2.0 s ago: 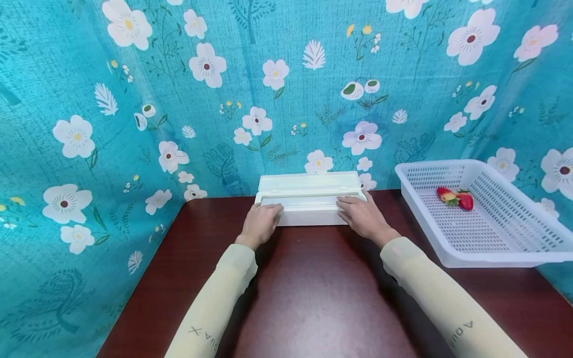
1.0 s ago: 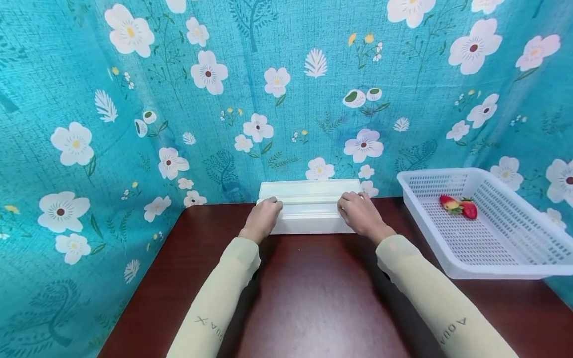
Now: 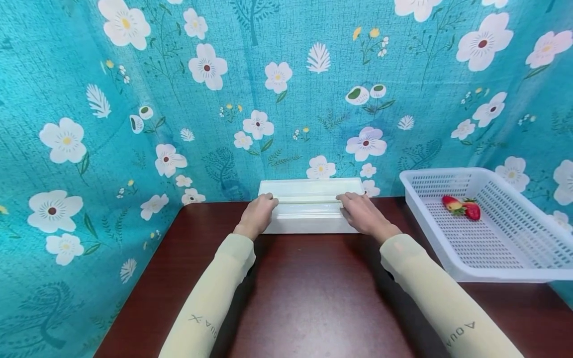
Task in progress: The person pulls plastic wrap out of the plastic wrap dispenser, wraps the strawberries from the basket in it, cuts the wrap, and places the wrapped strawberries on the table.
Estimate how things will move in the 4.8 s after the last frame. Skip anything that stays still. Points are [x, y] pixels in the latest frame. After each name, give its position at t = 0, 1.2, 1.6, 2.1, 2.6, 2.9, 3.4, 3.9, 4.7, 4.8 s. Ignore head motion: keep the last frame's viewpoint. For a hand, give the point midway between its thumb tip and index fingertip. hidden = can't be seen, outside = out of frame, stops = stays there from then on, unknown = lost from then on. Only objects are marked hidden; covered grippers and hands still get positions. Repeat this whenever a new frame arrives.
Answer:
left hand: [279, 209] [276, 208] [272, 211] [270, 212] [269, 215] [268, 217] [268, 216] [267, 220] [264, 228] [265, 229]
right hand: [345, 205] [357, 208] [362, 212] [363, 213] [359, 217] [363, 220] [361, 219] [363, 222] [373, 228] [371, 230]

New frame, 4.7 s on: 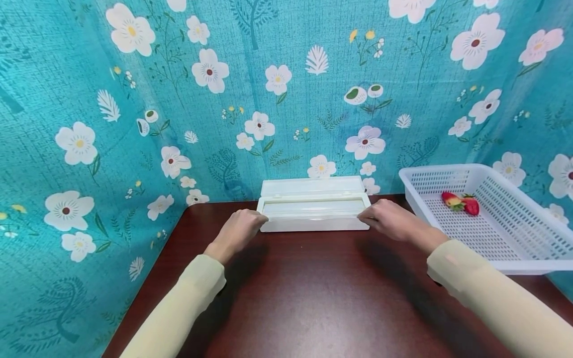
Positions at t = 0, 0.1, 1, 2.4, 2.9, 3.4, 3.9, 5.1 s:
clear plastic wrap sheet: [313, 213] [313, 213] [314, 218] [315, 226] [315, 231] [316, 234] [316, 239] [316, 243]
left hand: [267, 225] [267, 226] [268, 233] [267, 244] [266, 252] [264, 257] [264, 261] [261, 270]
right hand: [372, 224] [370, 226] [367, 228] [371, 244] [373, 250] [374, 256] [376, 261] [382, 270]

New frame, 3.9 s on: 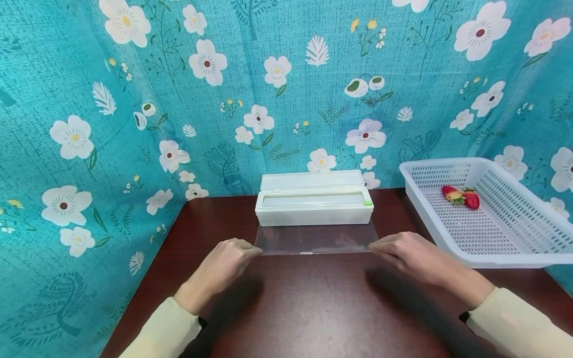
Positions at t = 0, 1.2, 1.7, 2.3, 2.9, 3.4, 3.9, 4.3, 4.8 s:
clear plastic wrap sheet: [316, 234] [316, 238] [316, 240] [316, 243] [317, 247] stops
left hand: [264, 256] [261, 265] [261, 270] [263, 276] [262, 279] [262, 282] [262, 283] [267, 288] [270, 289]
right hand: [376, 256] [381, 265] [383, 270] [380, 278] [378, 283] [379, 285] [379, 288] [374, 287] [373, 288]

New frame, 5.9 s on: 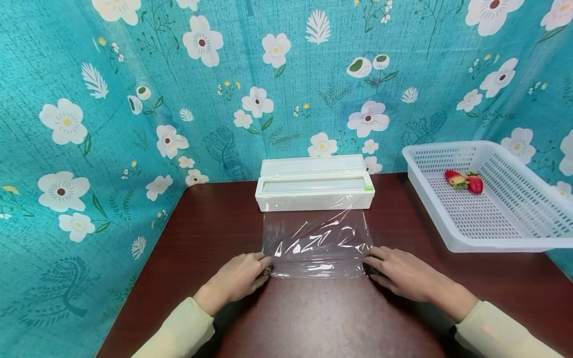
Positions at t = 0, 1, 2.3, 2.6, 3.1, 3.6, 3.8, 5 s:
left hand: [273, 271] [273, 265] [274, 258] [274, 259] [283, 260] [294, 262] stops
right hand: [372, 270] [374, 263] [370, 253] [370, 252] [370, 256] [386, 227] [411, 186] unknown

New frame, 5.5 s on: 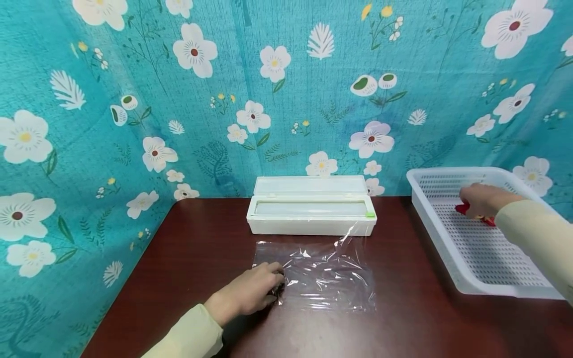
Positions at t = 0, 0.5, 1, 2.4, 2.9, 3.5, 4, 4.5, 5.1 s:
red and yellow strawberry: hidden [473, 202] [461, 191] [330, 265] [321, 258] [313, 266] [313, 273] stops
left hand: [284, 293] [283, 295] [283, 296] [330, 271] [322, 263] [313, 270] [313, 279] [314, 278] [301, 280]

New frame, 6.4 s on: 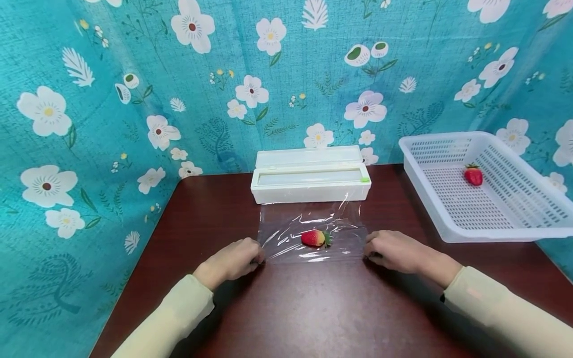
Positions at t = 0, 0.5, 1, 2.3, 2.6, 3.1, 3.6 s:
left hand: [262, 267] [264, 260] [264, 253] [267, 242] stops
right hand: [376, 261] [376, 259] [375, 254] [373, 237] stops

